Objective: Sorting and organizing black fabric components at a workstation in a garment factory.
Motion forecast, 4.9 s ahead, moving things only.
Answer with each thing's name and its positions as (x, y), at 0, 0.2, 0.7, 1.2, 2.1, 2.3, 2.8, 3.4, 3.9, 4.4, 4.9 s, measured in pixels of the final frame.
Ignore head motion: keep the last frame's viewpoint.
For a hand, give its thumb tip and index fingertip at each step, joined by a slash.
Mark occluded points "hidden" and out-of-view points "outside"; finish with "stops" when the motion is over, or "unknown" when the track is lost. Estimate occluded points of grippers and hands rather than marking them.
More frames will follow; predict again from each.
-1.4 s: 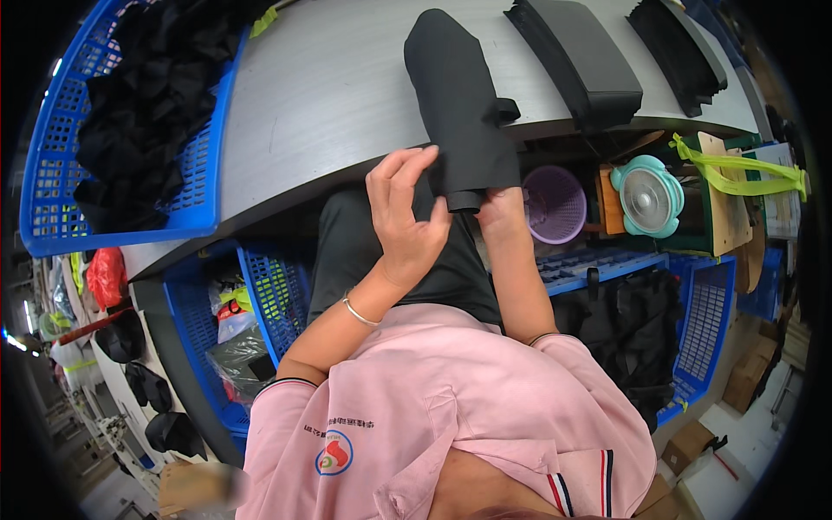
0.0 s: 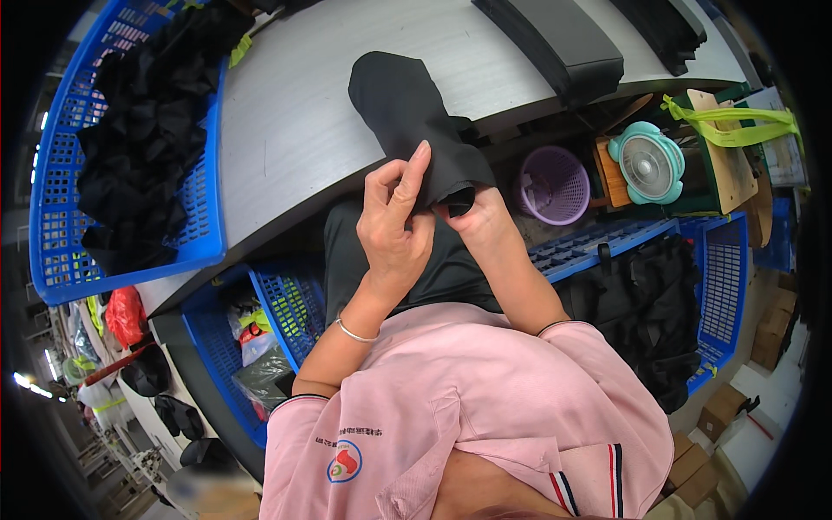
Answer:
black fabric bag with handles: (416, 127) (404, 133) (389, 128) (399, 106) (395, 90) (394, 101) (392, 123) (390, 179) (411, 229) (418, 255) (432, 246)
left hand: (413, 205)/(429, 148) (414, 210)/(422, 153) (398, 212)/(383, 158) (353, 204)/(326, 151) (373, 197)/(385, 187) (381, 203)/(392, 201) (339, 211)/(333, 202) (351, 216)/(352, 195) (370, 242)/(377, 225) (385, 250)/(406, 239) (386, 241)/(437, 245)
right hand: (459, 142)/(436, 136) (449, 139)/(428, 134) (419, 132)/(401, 128) (392, 111)/(380, 108) (359, 187)/(354, 173) (352, 178)/(349, 156) (378, 209)/(388, 207) (437, 201)/(438, 195) (432, 232)/(431, 228) (442, 275)/(436, 254) (476, 280)/(484, 248)

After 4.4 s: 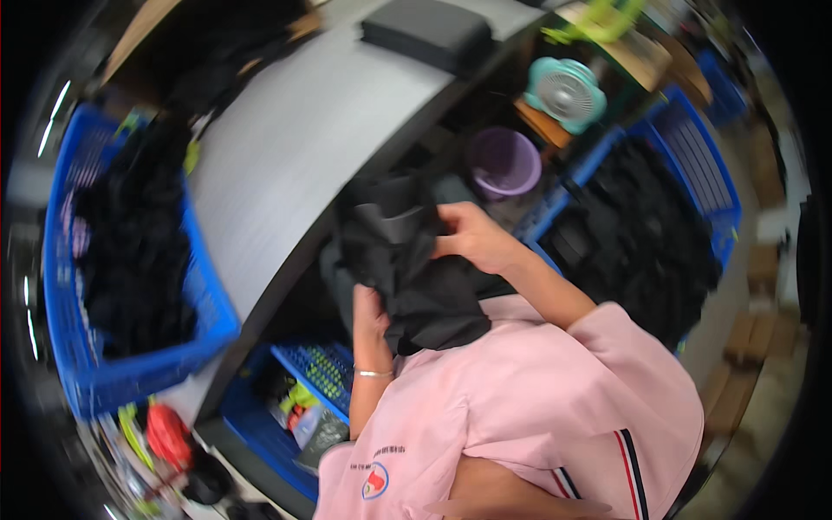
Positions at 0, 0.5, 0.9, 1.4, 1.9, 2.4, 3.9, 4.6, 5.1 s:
black fabric bag with handles: (406, 266) (414, 252) (609, 241) (599, 233) stops
large brown cardboard box: (208, 45) (208, 45) (208, 45) (208, 45) (208, 45) (208, 45) (187, 44) (223, 56) (228, 71)
heap of black fabric bags: (227, 68) (227, 68) (227, 68) (227, 68) (227, 68) (227, 68) (220, 119) (297, 116) (307, 126)
left hand: (373, 268)/(387, 253) (365, 249)/(408, 233) (437, 272)/(435, 257) (428, 285)/(425, 279) (424, 282)/(421, 273) (399, 280)/(403, 266) (189, 222)/(210, 180) (210, 174)/(196, 162) (222, 194)/(200, 182)
right hand: (421, 249)/(409, 236) (455, 243)/(448, 217) (649, 252)/(654, 248) (634, 302)/(642, 306) (669, 280)/(673, 279) (377, 82)/(370, 74) (245, 22)/(242, 18) (324, 53)/(315, 50) (358, 35)/(340, 23)

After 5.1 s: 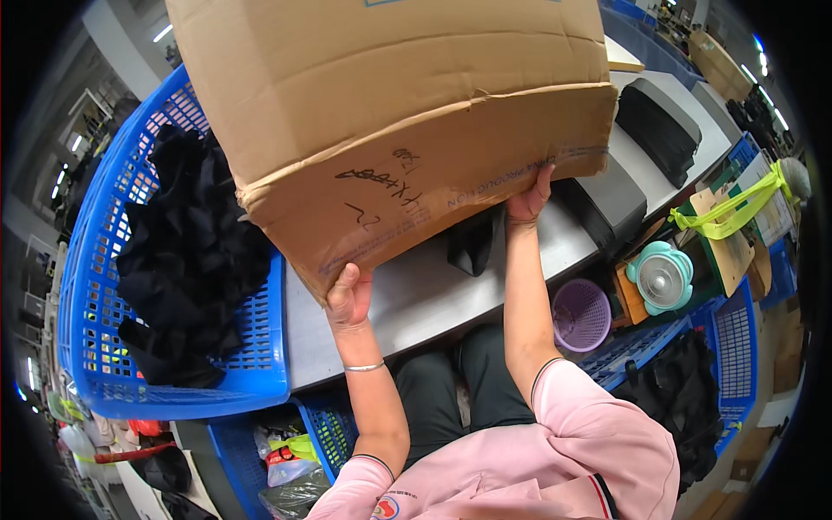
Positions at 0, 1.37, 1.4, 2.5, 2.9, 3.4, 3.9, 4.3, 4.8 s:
large brown cardboard box: (403, 117) (300, 31) (306, 28) outside (745, 249) (761, 374) (760, 354) (736, 351) (736, 351)
heap of black fabric bags: (471, 244) (452, 129) stops
left hand: (353, 268)/(328, 231) (227, 112)/(231, 61) (221, 118)/(236, 57) unknown
right hand: (551, 167)/(535, 137) (557, 12)/outside (559, 7)/outside unknown

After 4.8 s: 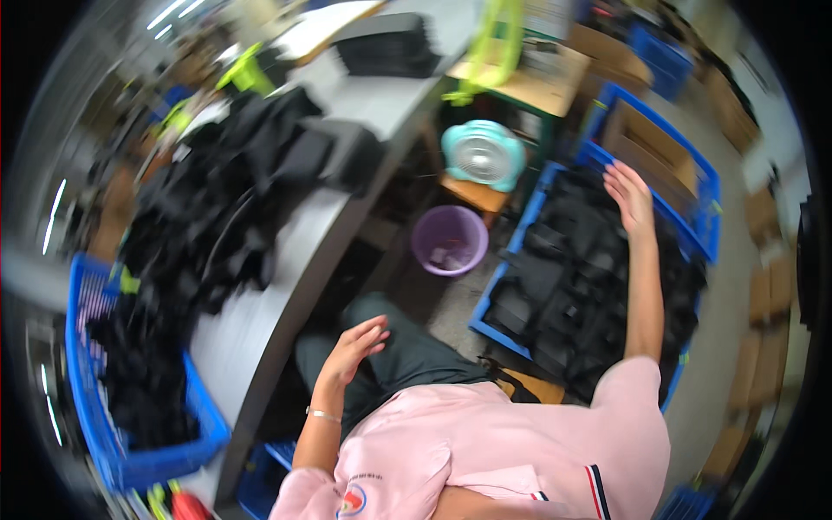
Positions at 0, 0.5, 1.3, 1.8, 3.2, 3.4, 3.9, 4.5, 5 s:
heap of black fabric bags: (221, 201) (221, 201) (211, 216) (212, 227) (190, 264) stops
black fabric bag with handles: hidden (303, 152) (303, 152) (303, 152) (305, 242) (314, 244) (286, 275) (356, 305) (333, 315)
left hand: (378, 328)/(384, 319) (324, 370)/(320, 354) (137, 233)/(109, 226) (194, 268)/(180, 266) (186, 368)/(175, 370) (205, 367)/(182, 375) (286, 306)/(282, 297) (371, 374)/(370, 368) (278, 296)/(290, 296)
right hand: (619, 173)/(614, 163) (371, 231)/(371, 181) (222, 223)/(187, 182) (240, 244)/(206, 219) (306, 228)/(311, 234) (304, 246)/(317, 225) (318, 318)/(310, 305) (306, 241)/(297, 240) (295, 324)/(286, 307)

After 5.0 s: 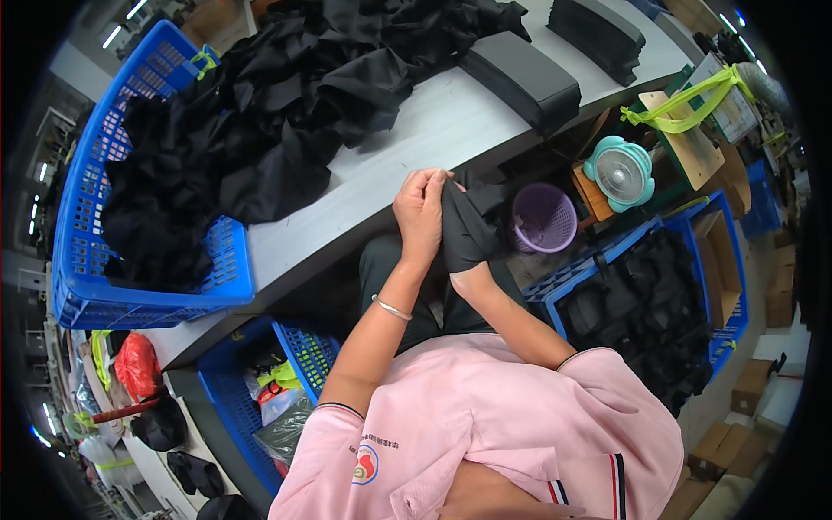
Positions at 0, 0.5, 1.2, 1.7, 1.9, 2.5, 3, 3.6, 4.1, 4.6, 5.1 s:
black fabric bag with handles: (468, 224) (445, 202) (444, 300) (469, 319) (479, 248) (398, 152) (445, 234) (443, 252) (432, 215) (425, 205) (443, 117)
left hand: (440, 173)/(448, 180) (406, 154)/(413, 158) (399, 223)/(414, 230) (471, 307)/(482, 292) (468, 265)/(482, 251) (418, 155)/(415, 135) (478, 233)/(474, 201) (444, 248)/(448, 221) (463, 241)/(464, 207) (412, 190)/(414, 174) (417, 176)/(420, 169)
right hand: (448, 212)/(441, 188) (495, 246)/(503, 231) (469, 277)/(473, 285) (426, 287)/(419, 275) (411, 263)/(406, 248) (449, 203)/(448, 204) (484, 177)/(487, 175) (490, 172)/(494, 178) (478, 207)/(489, 171) (488, 188)/(486, 179) (503, 87)/(502, 77)

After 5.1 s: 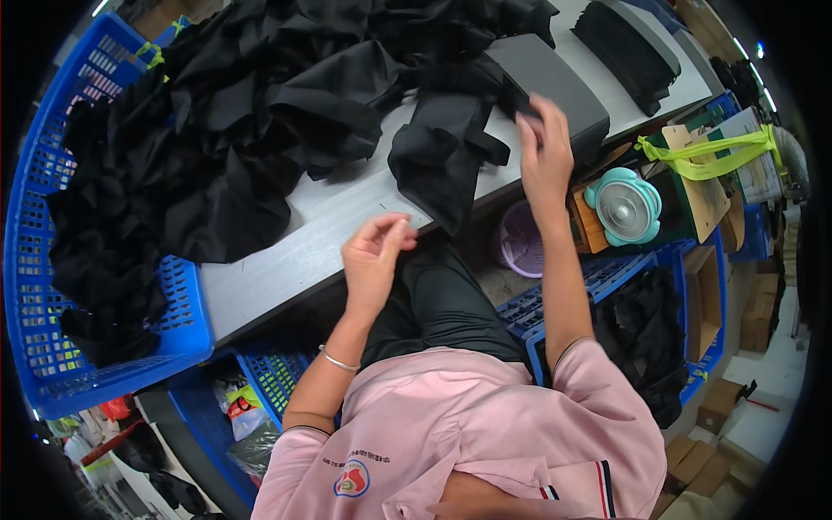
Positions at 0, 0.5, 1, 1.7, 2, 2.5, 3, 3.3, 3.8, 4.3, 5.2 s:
black fabric bag with handles: (442, 149) (465, 148) (449, 138) (444, 149) (444, 149) (444, 149) (444, 149) (444, 149) (444, 149) (458, 142) (489, 197)
dark gray stiff insert panel: hidden hidden (552, 85) (552, 85) (558, 80) (428, 206) (408, 268) (388, 275) (492, 258) (478, 259) (488, 288)
left hand: (400, 226)/(405, 215) (430, 159)/(447, 156) (394, 150)/(387, 131) (427, 189)/(384, 143) (446, 218)/(435, 189) (398, 241)/(460, 189) (424, 271)/(446, 242) (392, 283)/(414, 254) (467, 282)/(461, 250) (421, 198)/(434, 173) (469, 317)/(437, 271)
right hand: (527, 119)/(527, 105) (466, 178)/(475, 175) (511, 159)/(508, 144) (531, 122)/(551, 92) (567, 104)/(569, 105) (478, 290)/(478, 278) (474, 292)/(491, 255) (444, 289)/(445, 245) (511, 302)/(508, 267) (496, 281)/(501, 249) (513, 222)/(494, 200)

